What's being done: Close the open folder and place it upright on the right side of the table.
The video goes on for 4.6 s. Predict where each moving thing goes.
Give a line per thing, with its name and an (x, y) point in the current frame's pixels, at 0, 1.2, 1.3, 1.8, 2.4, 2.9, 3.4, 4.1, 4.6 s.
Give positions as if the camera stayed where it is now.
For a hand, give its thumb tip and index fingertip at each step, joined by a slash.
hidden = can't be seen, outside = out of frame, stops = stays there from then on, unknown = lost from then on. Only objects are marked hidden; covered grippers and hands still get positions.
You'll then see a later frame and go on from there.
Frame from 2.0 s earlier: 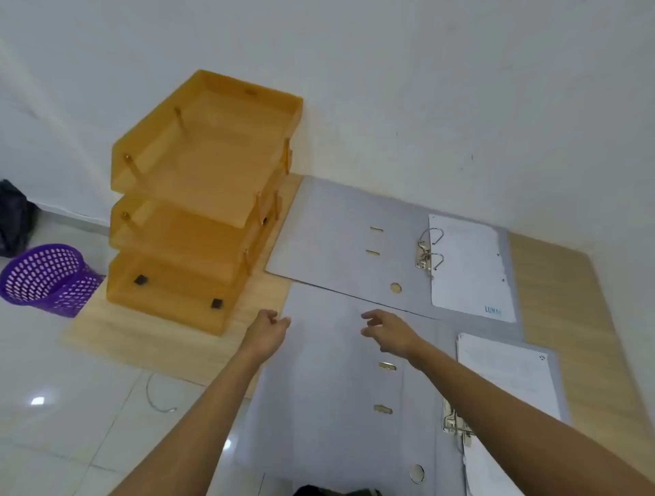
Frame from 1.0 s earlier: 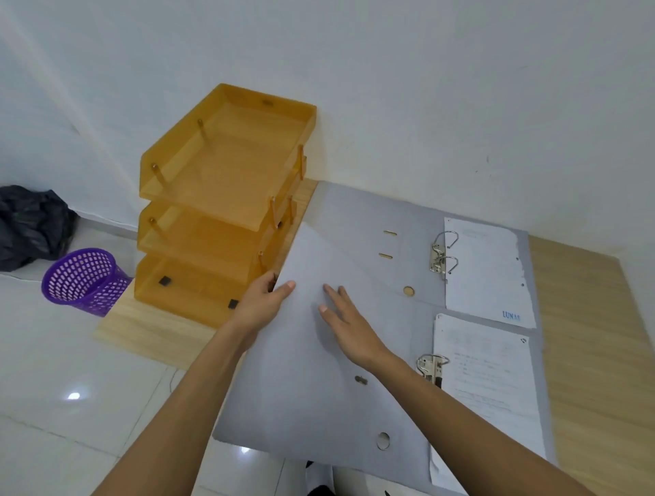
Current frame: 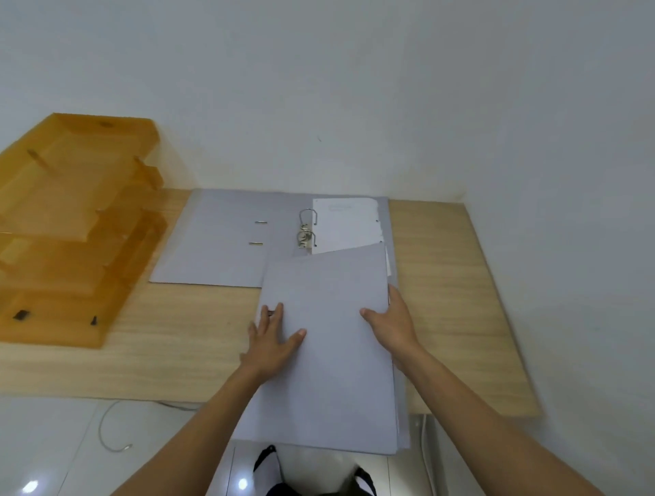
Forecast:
grey lever arch folder: (325, 350) (337, 364) (348, 363) (377, 325) (447, 270) (481, 248) (493, 227) (489, 209) (487, 229)
left hand: (303, 328)/(278, 304) (304, 338)/(292, 352) (295, 320)/(302, 350) (363, 283)/(381, 295) (438, 319)/(434, 264) (485, 286)/(483, 232) (514, 254)/(504, 204) (513, 235)/(496, 194) (449, 256)/(448, 249)
right hand: (362, 312)/(372, 288) (342, 356)/(354, 333) (344, 344)/(359, 327) (381, 284)/(398, 276) (447, 294)/(473, 254) (523, 277)/(523, 264) (530, 262)/(534, 251) (513, 257)/(527, 231) (480, 255)/(471, 245)

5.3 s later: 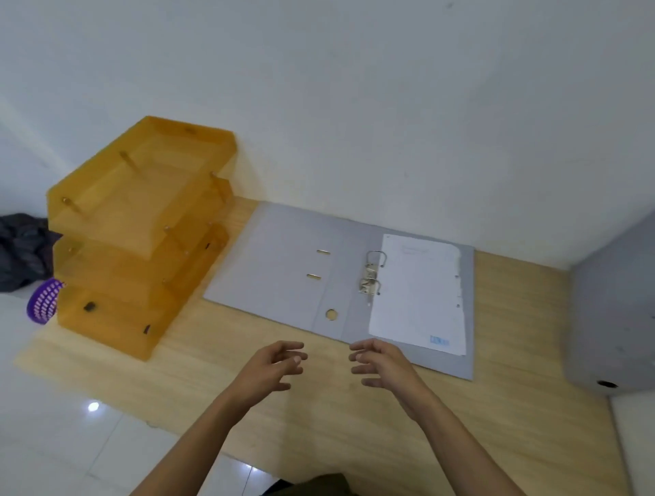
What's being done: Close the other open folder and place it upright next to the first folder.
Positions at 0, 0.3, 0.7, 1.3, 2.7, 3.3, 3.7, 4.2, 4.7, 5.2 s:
grey lever arch folder: (348, 283) (348, 283) (349, 279) (359, 317) (340, 321) (375, 328) (377, 333) (374, 334) (374, 332) (407, 306)
left hand: (297, 357)/(304, 347) (255, 327)/(262, 320) (243, 284)/(244, 274) (237, 318)/(219, 312) (307, 282)/(307, 258) (330, 335)/(300, 309) (341, 344)/(310, 308) (333, 368)/(312, 344) (318, 316)/(342, 339) (402, 305)/(416, 314)
right hand: (358, 355)/(349, 352) (306, 330)/(300, 328) (272, 289)/(279, 270) (281, 337)/(288, 315) (302, 271)/(300, 263) (399, 306)/(427, 275) (367, 349)/(375, 307) (371, 377)/(381, 331) (366, 330)/(387, 319) (426, 295)/(418, 297)

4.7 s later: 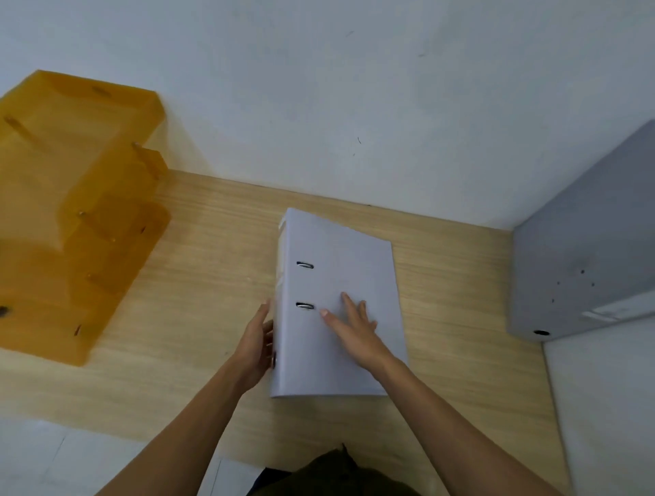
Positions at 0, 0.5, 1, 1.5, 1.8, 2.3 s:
grey lever arch folder: (333, 307) (359, 279) (464, 268) (572, 296) (582, 279) (576, 253)
left hand: (272, 299)/(300, 319) (356, 282)/(370, 289) (453, 350)/(445, 288) (534, 359)/(538, 284) (552, 343)/(547, 271) (541, 311)/(542, 252)
right hand: (322, 309)/(344, 294) (378, 270)/(372, 270) (456, 323)/(490, 268) (553, 357)/(573, 328) (574, 339)/(589, 317) (571, 313)/(578, 321)

